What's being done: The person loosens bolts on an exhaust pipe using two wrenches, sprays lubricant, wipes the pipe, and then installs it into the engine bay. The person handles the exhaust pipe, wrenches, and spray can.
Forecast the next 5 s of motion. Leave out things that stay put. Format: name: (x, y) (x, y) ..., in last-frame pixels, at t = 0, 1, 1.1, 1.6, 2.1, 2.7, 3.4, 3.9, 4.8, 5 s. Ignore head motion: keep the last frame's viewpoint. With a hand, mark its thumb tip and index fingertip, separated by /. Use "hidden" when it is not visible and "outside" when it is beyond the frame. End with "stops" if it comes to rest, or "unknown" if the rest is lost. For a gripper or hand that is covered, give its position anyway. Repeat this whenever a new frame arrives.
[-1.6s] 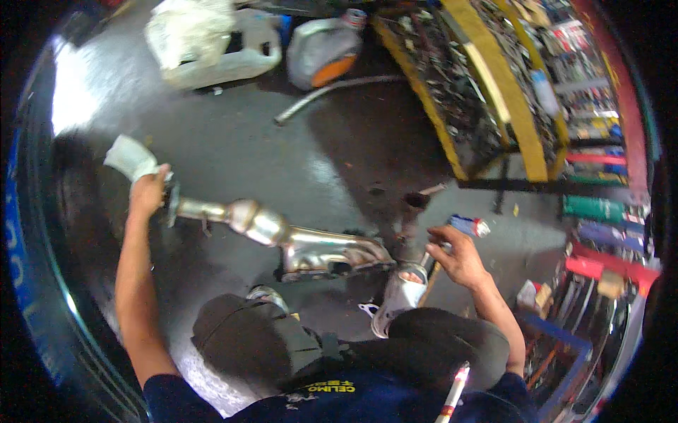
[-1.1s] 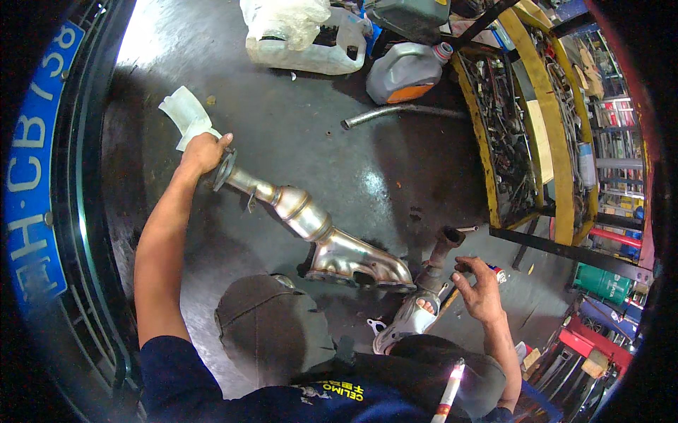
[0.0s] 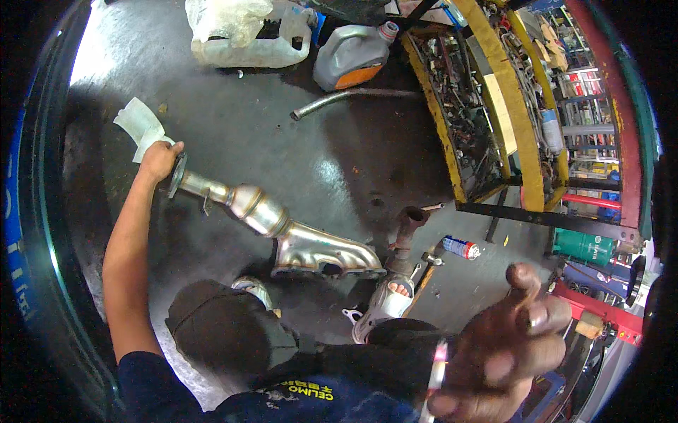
shiny exhaust manifold pipe with catalytic converter: (270, 218) (271, 220) (271, 220) (257, 215) (270, 218) (269, 218) (255, 216) (269, 218) (270, 218) (267, 213)
silver combination wrench: (431, 207) (431, 207) (431, 207) (431, 207) (431, 207) (431, 207) (425, 209) (425, 214) (392, 273) (357, 224)
white and red cigarette: (435, 381) (347, 260) (343, 255) (326, 289) (328, 288) (328, 288) (328, 288) (328, 288) (328, 288) hidden
left hand: (182, 144)/(172, 157) (172, 142)/(162, 154) (167, 146)/(169, 149) (168, 147)/(171, 145) (172, 136)/(163, 151) (164, 134)/(156, 154) (177, 153)/(162, 147) (248, 248)/(229, 244) (250, 192)/(257, 193) (251, 194)/(262, 201)
right hand: (415, 399)/(425, 412) (348, 279)/(346, 275) (355, 265)/(352, 259) (338, 295)/(338, 288) (349, 267)/(353, 257) (393, 264)/(395, 256) (423, 225)/(424, 211) (420, 226)/(423, 224) (408, 300)/(406, 291) (374, 253)/(374, 247)

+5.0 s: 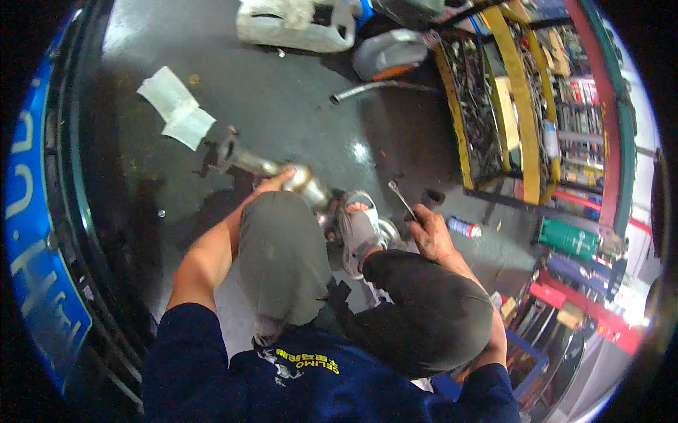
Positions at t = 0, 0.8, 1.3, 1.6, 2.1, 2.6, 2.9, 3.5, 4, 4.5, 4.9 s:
shiny exhaust manifold pipe with catalytic converter: (309, 188) (308, 193) (309, 194) (311, 197) (308, 184) (313, 195) (314, 196) (316, 196) (319, 205) (289, 182) (305, 195)
silver combination wrench: (405, 202) (253, 115) (251, 119) (250, 142) (240, 167) (249, 125) (250, 115) (251, 124) (247, 147) (260, 153) (371, 169)
left hand: (293, 170)/(299, 177) (263, 205)/(236, 194) (259, 154)/(252, 158) (261, 158)/(256, 161) (266, 157)/(262, 167) (264, 155)/(260, 164) (266, 156)/(255, 165) (270, 157)/(263, 163) (268, 158)/(260, 160) (250, 165)/(250, 172) (335, 165)/(338, 169)
right hand: (412, 227)/(410, 222) (275, 116)/(271, 110) (267, 121)/(270, 119) (253, 160)/(253, 170) (258, 186)/(257, 200) (267, 120)/(284, 134) (265, 104)/(276, 111) (273, 111)/(286, 117) (265, 156)/(277, 162) (256, 174)/(260, 176) (359, 192)/(351, 183)

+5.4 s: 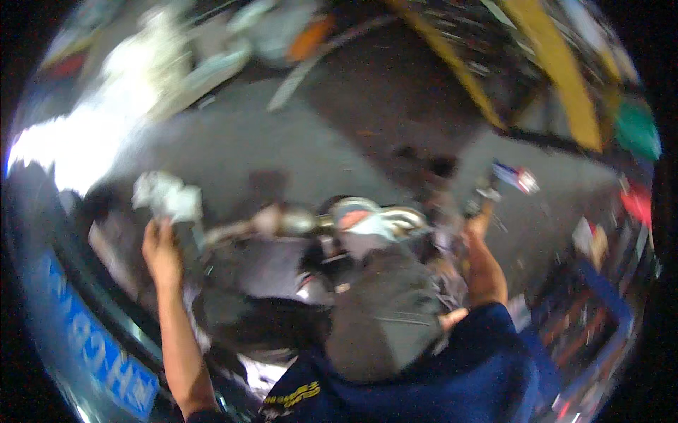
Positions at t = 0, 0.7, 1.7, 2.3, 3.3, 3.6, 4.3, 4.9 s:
silver combination wrench: (231, 222) (191, 239) (193, 243) (193, 237) (205, 198) (210, 198) (245, 175) (256, 173)
silver combination wrench: (396, 205) (225, 156) (182, 202) (179, 209) (166, 227) (161, 234) (243, 173) (256, 169)
small steel stud bolt with nuts: (181, 225) (181, 225) (181, 225) (181, 225) (181, 225) (181, 225) (171, 209) (181, 214)
left hand: (166, 216)/(170, 218) (196, 251)/(206, 256) (194, 250)/(206, 248) (185, 230)/(192, 220) (193, 190)/(193, 190) (200, 187)/(197, 185) (186, 218)/(176, 207) (181, 212)/(185, 215)
right hand: (469, 211)/(484, 200) (279, 126)/(271, 124) (183, 186)/(183, 195) (178, 186)/(194, 205) (194, 193)/(202, 198) (194, 186)/(203, 190) (265, 197)/(265, 198) (273, 192)/(274, 194)

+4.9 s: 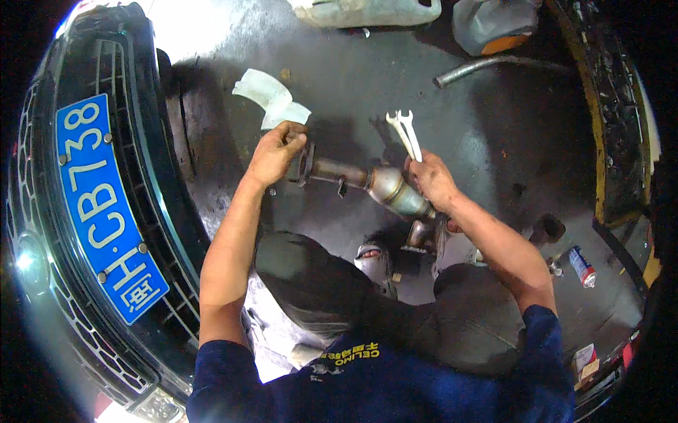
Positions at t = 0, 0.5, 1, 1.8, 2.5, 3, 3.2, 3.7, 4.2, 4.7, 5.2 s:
silver combination wrench: (404, 139) (402, 143) (403, 142) (406, 145) (399, 94) (600, 121) (620, 147) (459, 138) (427, 153) (395, 156) (398, 173)
silver combination wrench: (411, 136) (410, 142) (411, 142) (413, 144) (402, 94) (603, 124) (622, 150) (466, 139) (433, 152) (401, 155) (403, 171)
small steel stud bolt with nuts: (300, 133) (301, 133) (296, 130) (294, 144) (288, 142) (291, 140) (287, 137) (296, 138) stops
left hand: (302, 132)/(301, 137) (308, 131)/(296, 142) (304, 127)/(294, 142) (300, 146)/(294, 152) (290, 150)/(292, 144) (296, 144)/(291, 144) (294, 137)/(288, 151) (296, 140)/(297, 142) (306, 138)/(297, 147) stops
right hand: (411, 167)/(408, 169) (411, 171)/(409, 174) (412, 167)/(410, 170) (414, 167)/(412, 170) (416, 102)/(419, 98) (585, 125)/(594, 132) (604, 148)/(612, 156) (463, 157)/(466, 154) (433, 173)/(438, 171) (408, 175)/(411, 172) (408, 189)/(415, 186)

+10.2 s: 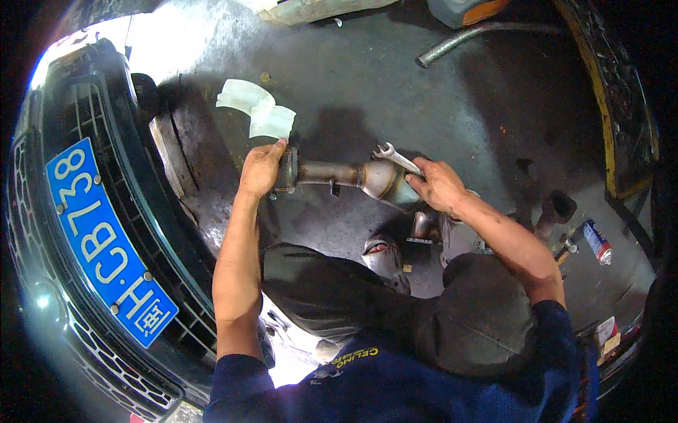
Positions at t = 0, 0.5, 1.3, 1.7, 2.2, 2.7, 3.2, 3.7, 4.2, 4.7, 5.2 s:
silver combination wrench: (398, 160) (399, 159) (424, 144) (471, 224) outside outside outside (219, 395) (209, 363) (214, 333) (242, 323)
silver combination wrench: (403, 158) (403, 157) (428, 140) (481, 217) outside outside outside (218, 394) (208, 362) (213, 333) (242, 322)
left hand: (283, 140)/(285, 157) (284, 145)/(286, 161) (254, 210)/(273, 215) (350, 386)/(368, 380) outside outside outside (259, 407)/(259, 403) (233, 385)/(234, 382) (208, 351)/(209, 348) (195, 309)/(193, 307)
right hand: (410, 178)/(417, 174) (408, 176)/(416, 172) (427, 162)/(434, 159) (467, 270)/(486, 246) outside outside outside (223, 402)/(225, 398) (213, 369)/(214, 366) (214, 337)/(216, 334) (242, 326)/(244, 327)

